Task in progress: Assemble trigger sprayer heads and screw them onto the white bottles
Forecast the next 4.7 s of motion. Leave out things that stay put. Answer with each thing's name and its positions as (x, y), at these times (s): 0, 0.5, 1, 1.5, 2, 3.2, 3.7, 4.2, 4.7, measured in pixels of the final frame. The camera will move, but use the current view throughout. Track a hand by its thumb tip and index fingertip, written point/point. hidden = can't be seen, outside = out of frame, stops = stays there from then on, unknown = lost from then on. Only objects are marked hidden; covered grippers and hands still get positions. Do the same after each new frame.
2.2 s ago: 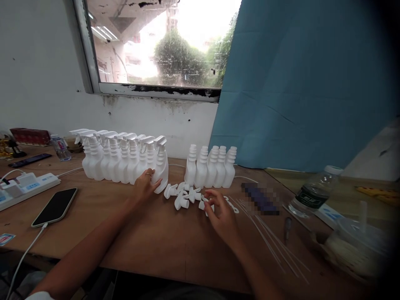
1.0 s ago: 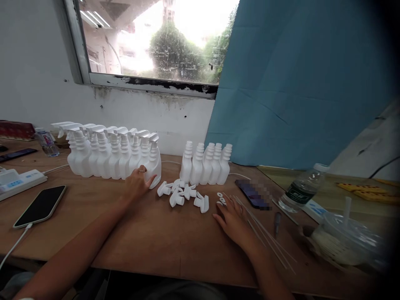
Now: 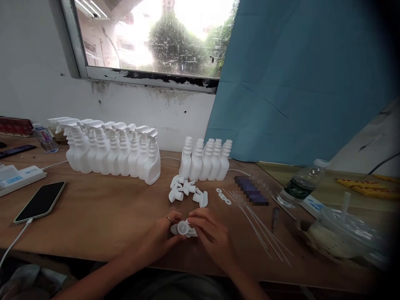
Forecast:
thin translucent dip tube: hidden hidden hidden hidden hidden (247, 178) (195, 182) (186, 189) (181, 195)
right hand: (196, 224)/(187, 222) (190, 232)/(179, 225) (190, 229)/(179, 226) (190, 233)/(178, 229) (191, 238)/(178, 222) (236, 193)/(237, 195) (193, 188)/(193, 204) (187, 193)/(188, 209) (183, 205)/(183, 208)

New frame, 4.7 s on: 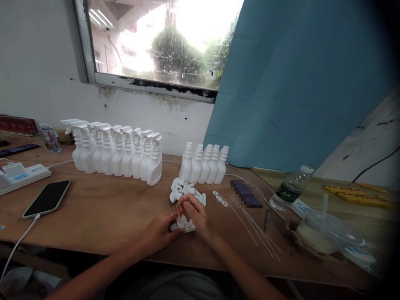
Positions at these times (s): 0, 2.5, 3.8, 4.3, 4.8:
white trigger sprayer head: (184, 224) (257, 185) (200, 168) stops
thin translucent dip tube: (184, 193) (233, 193) hidden hidden hidden
white plastic bottle: (186, 164) (203, 204) (191, 207) stops
left hand: (184, 229)/(185, 224) (189, 218)/(200, 199) (198, 164)/(197, 160) (196, 167)/(196, 163) (193, 168)/(193, 164)
right hand: (187, 201)/(186, 204) (256, 195)/(262, 172) (200, 178)/(198, 166) (190, 182)/(191, 179) (191, 182)/(189, 183)

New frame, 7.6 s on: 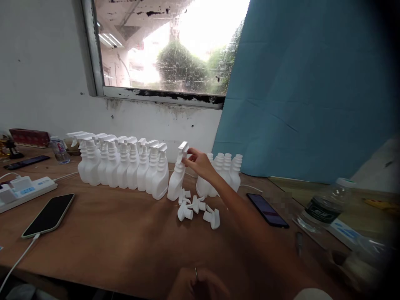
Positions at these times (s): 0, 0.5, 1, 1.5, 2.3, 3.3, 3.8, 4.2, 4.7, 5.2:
white trigger sprayer head: (183, 149) (175, 151) stops
white trigger sprayer head: (184, 197) (184, 197) (188, 198) (191, 199) (198, 192) (200, 252) (198, 253) (200, 251) stops
small white gasket ring: hidden hidden (231, 211) (232, 207) (233, 201) (203, 244) (200, 244) hidden hidden hidden
left hand: outside/(225, 299) (223, 295)/(223, 285) (201, 207)/(201, 203) (195, 200)/(193, 201) (203, 205)/(199, 201) (193, 261)/(201, 250) (196, 260)/(200, 255) (195, 257)/(199, 243) (192, 258)/(195, 243) (192, 259)/(197, 242)
right hand: (181, 159)/(181, 156) (172, 159)/(173, 157) (208, 177)/(205, 173) unknown

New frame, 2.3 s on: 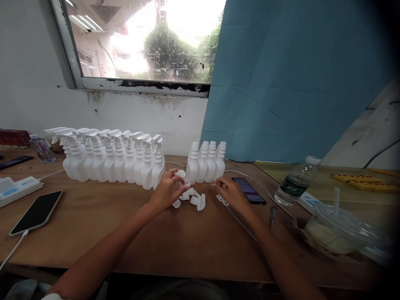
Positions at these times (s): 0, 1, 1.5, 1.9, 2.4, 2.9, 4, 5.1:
white trigger sprayer head: (181, 178) (181, 229) (180, 230) (181, 228) (183, 227) (182, 227) (181, 228) (179, 229)
small white gasket ring: (214, 184) (185, 222) (183, 223) hidden hidden hidden hidden hidden
thin translucent dip tube: hidden hidden hidden hidden hidden (237, 202) (189, 181) (183, 179)
left hand: (187, 190)/(183, 187) (177, 238)/(184, 228) (179, 237)/(184, 232) (180, 235)/(183, 223) (177, 236)/(180, 223) (177, 237)/(181, 222) (178, 236)/(182, 221) (176, 235)/(178, 225)
right hand: (216, 186)/(216, 189) (192, 232)/(186, 228) (187, 232)/(182, 232) (187, 234)/(180, 223) (223, 212)/(220, 208) (242, 209)/(241, 211) (189, 185)/(192, 205) (184, 194)/(187, 212)

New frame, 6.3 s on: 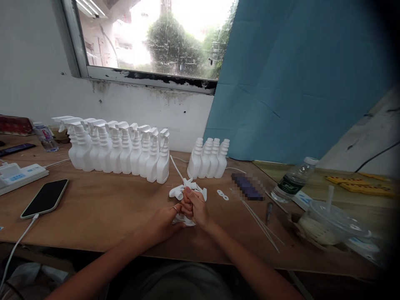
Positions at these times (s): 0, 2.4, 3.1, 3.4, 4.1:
white plastic bottle: (195, 161) (213, 176) (199, 209) stops

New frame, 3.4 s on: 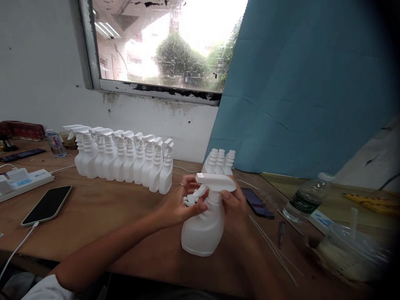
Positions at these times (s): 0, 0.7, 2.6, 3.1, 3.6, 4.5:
white trigger sprayer head: (215, 184) (216, 186) (209, 186) (212, 185) (218, 149) (183, 149)
white plastic bottle: (203, 227) (205, 230) (199, 229) (201, 225) (193, 178) (178, 179)
white trigger sprayer head: (180, 205) (180, 205) (180, 205) (180, 205) (180, 205) (188, 206)
left hand: (210, 207)/(205, 186) (220, 183)/(218, 179) unknown
right hand: (219, 189)/(218, 184) (213, 202)/(207, 197) (197, 203)/(195, 199) (202, 199)/(207, 194) (206, 160)/(206, 155) (207, 174)/(205, 169)

